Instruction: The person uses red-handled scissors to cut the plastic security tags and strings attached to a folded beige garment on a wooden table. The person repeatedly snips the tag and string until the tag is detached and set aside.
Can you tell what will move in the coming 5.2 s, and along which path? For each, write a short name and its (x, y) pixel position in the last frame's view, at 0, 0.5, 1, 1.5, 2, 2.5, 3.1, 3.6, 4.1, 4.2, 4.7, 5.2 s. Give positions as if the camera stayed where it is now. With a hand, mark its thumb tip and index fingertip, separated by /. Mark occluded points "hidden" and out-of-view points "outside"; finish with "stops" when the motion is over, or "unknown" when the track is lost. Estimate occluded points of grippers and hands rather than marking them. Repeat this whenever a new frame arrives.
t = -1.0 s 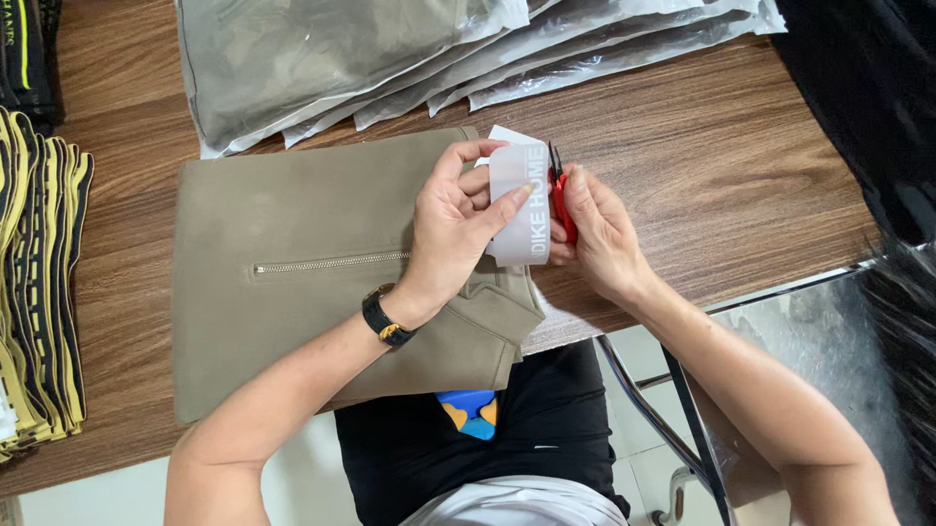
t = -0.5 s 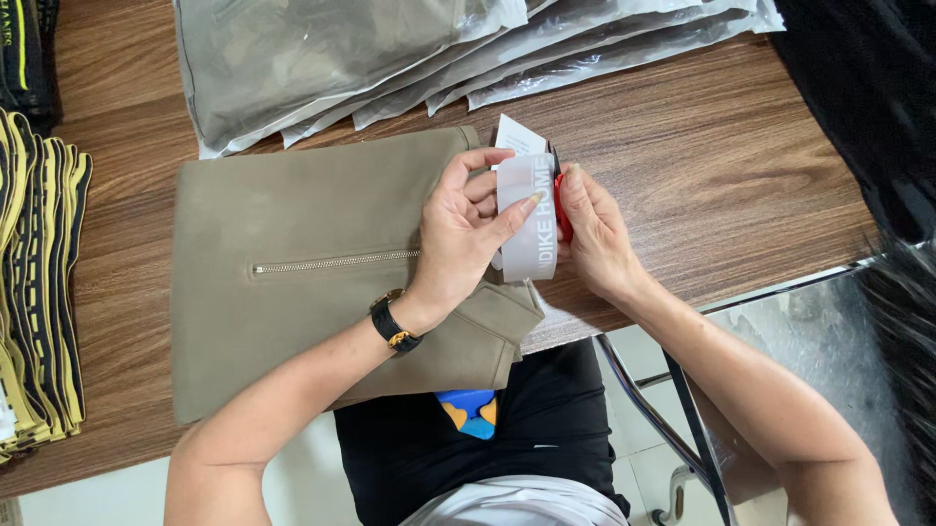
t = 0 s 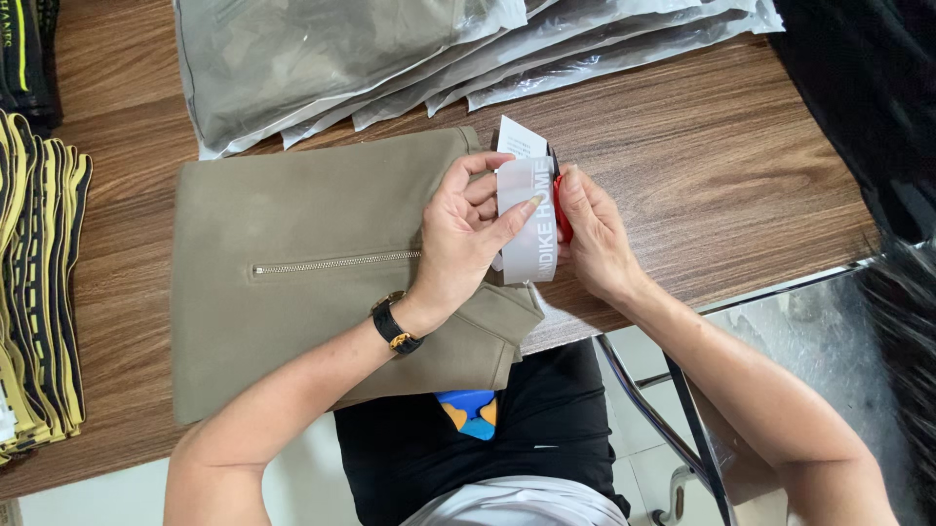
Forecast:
red-handled scissors: (560, 202) (558, 201) (557, 200) (560, 197) (565, 193) (572, 190) (618, 166) (591, 193) (579, 213) (593, 199) (631, 165) (595, 193)
translucent plastic brand tag: (526, 219) (526, 220) (522, 221) (519, 221) (516, 223) (513, 224) (490, 216) (496, 212) (491, 197) (492, 196) (487, 190) (471, 189)
white paper hang tag: (521, 143) (520, 144) (521, 144) (523, 146) (527, 148) (531, 151) (530, 166) (516, 151) (521, 145) (521, 144) (514, 136) (510, 149)
left hand: (528, 208)/(512, 162) (527, 209)/(511, 162) (525, 206)/(511, 161) (523, 204)/(515, 160) (525, 206)/(520, 163) (524, 209)/(522, 164) (497, 175)/(499, 151) (467, 162)/(465, 160) (446, 151)/(446, 154) (446, 152)/(446, 154) (436, 148)/(444, 156) (440, 150)/(435, 141)
right hand: (576, 177)/(536, 194) (576, 175)/(538, 197) (574, 175)/(545, 206) (575, 170)/(552, 207) (574, 171)/(560, 210) (574, 176)/(567, 212) (585, 172)/(580, 186) (576, 195)/(572, 202) (556, 206)/(553, 204) (563, 194)/(583, 219) (594, 158)/(598, 200) (564, 201)/(557, 208)

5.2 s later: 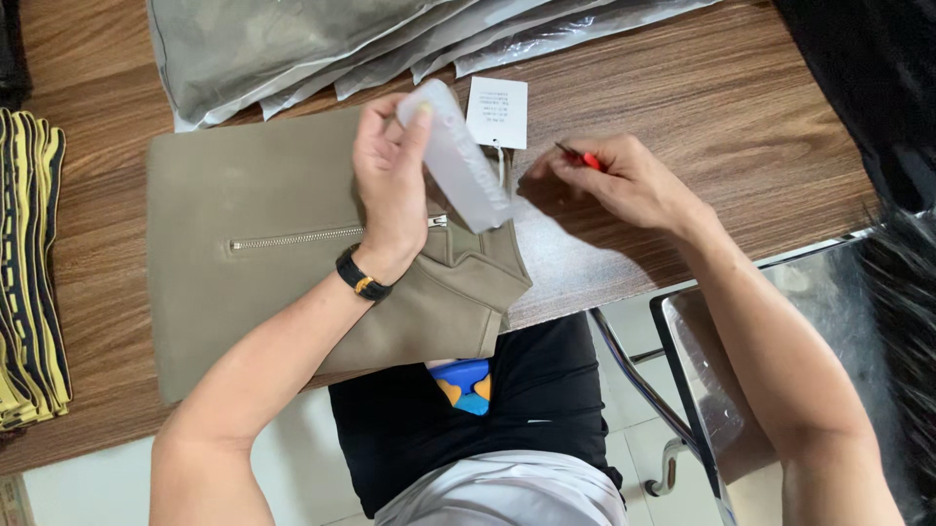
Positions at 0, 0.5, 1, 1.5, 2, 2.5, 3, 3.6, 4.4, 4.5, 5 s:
red-handled scissors: (586, 159) (600, 174) (592, 210) (581, 226) (576, 226) (576, 225) (577, 225) (577, 225) (576, 224) (577, 224) (588, 194)
translucent plastic brand tag: (456, 156) (437, 153) (510, 210) (519, 224) stops
left hand: (422, 114)/(417, 105) (419, 112)/(413, 99) (520, 197)/(531, 183) (527, 212)/(542, 208) (526, 214)/(543, 212) (526, 217)/(542, 217) (527, 219)/(543, 218) (525, 219)/(543, 215) (525, 218)/(542, 215) (526, 218)/(542, 216) (526, 216)/(544, 205)
right hand: (554, 168)/(547, 176) (576, 185)/(572, 209) (613, 182)/(572, 212) (581, 204)/(556, 232) (578, 210)/(559, 239) (578, 209)/(561, 240) (578, 208)/(564, 242) (577, 210)/(563, 242) (576, 211)/(566, 243) (577, 210)/(567, 243) (585, 205)/(561, 206)

